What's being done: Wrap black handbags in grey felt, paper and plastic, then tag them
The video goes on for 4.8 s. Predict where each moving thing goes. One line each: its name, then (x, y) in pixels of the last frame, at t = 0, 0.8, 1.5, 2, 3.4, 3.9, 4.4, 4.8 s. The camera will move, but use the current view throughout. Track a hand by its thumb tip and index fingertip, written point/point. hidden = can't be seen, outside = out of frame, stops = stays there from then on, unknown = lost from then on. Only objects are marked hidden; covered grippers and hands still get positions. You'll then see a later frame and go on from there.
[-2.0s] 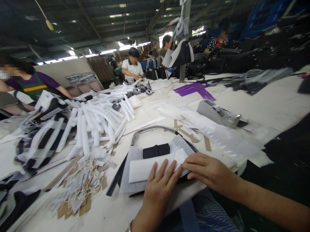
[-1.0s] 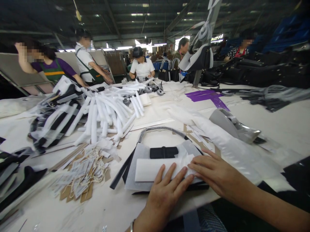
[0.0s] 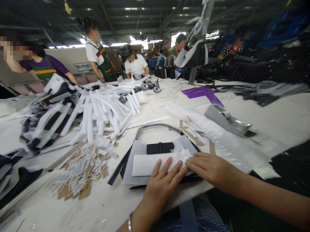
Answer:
translucent white paper strip: (187, 215) (187, 215) (187, 215) (187, 215) (187, 215) (187, 215) (191, 218) (200, 213)

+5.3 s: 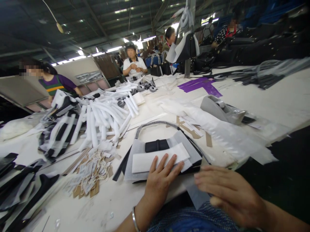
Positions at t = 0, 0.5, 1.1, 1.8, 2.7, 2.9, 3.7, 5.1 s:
translucent white paper strip: (198, 196) (191, 197) (191, 197) (198, 204) (194, 195) (193, 192) (192, 195) (182, 155)
right hand: (205, 192)/(194, 186) (171, 145)/(168, 144) (184, 148)/(175, 144) (199, 194)/(189, 191) (201, 200)/(193, 198) (194, 190)/(189, 186) (207, 198)/(192, 196) (175, 143)/(174, 140)

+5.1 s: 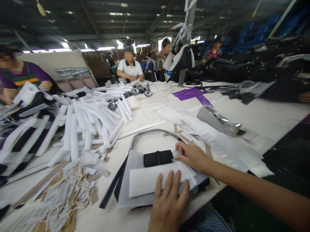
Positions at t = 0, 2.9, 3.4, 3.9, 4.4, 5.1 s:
left hand: (187, 195)/(188, 181) (188, 198)/(189, 183) (186, 195)/(188, 183) (187, 191)/(188, 183) (185, 186)/(187, 184) (184, 187)/(186, 184)
right hand: (177, 156)/(177, 152) (232, 202)/(233, 201) (182, 165)/(184, 159) (181, 167)/(179, 157) (181, 167)/(179, 153) (179, 153)/(174, 150)

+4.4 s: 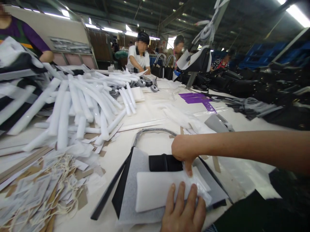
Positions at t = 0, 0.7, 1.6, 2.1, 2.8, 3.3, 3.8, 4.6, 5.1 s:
left hand: (202, 204)/(201, 200) (201, 205)/(200, 201) (201, 201)/(202, 201) (201, 202)/(201, 200) (202, 202)/(201, 201) (201, 205)/(201, 201) (201, 206)/(201, 200) (204, 212)/(201, 197) (199, 212)/(204, 200)
right hand: (192, 177)/(189, 161) (189, 161)/(186, 157) (178, 145)/(176, 146) (183, 157)/(182, 157) (182, 154)/(181, 156) (181, 148)/(180, 149) (185, 167)/(180, 160) (181, 171)/(170, 148) (195, 189)/(183, 158)

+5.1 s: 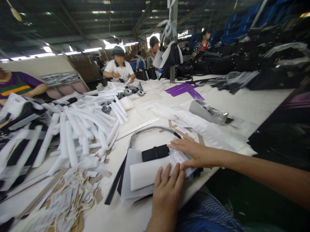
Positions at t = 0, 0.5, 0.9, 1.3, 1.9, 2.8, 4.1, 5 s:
black handbag wrapped in grey felt and white foam: (157, 169) (157, 169) (160, 167) (160, 166) (153, 153) (150, 150) (146, 144) (135, 136)
translucent white paper strip: (181, 160) (180, 161) (183, 162) (183, 163) (167, 148) (161, 139) (154, 131) (143, 121)
translucent white paper strip: hidden hidden hidden hidden hidden (189, 119) hidden (161, 194)
left hand: (182, 180)/(185, 171) (176, 187)/(183, 173) (137, 195)/(147, 177) (138, 198)/(148, 177) (128, 187)/(131, 167) (130, 180)/(126, 162) (128, 178)/(122, 160) (126, 162)/(115, 150)
right hand: (179, 165)/(168, 145) (184, 177)/(173, 164) (189, 187)/(179, 179) (175, 207)/(168, 199) (184, 168)/(176, 168) (198, 124)/(195, 126) unknown

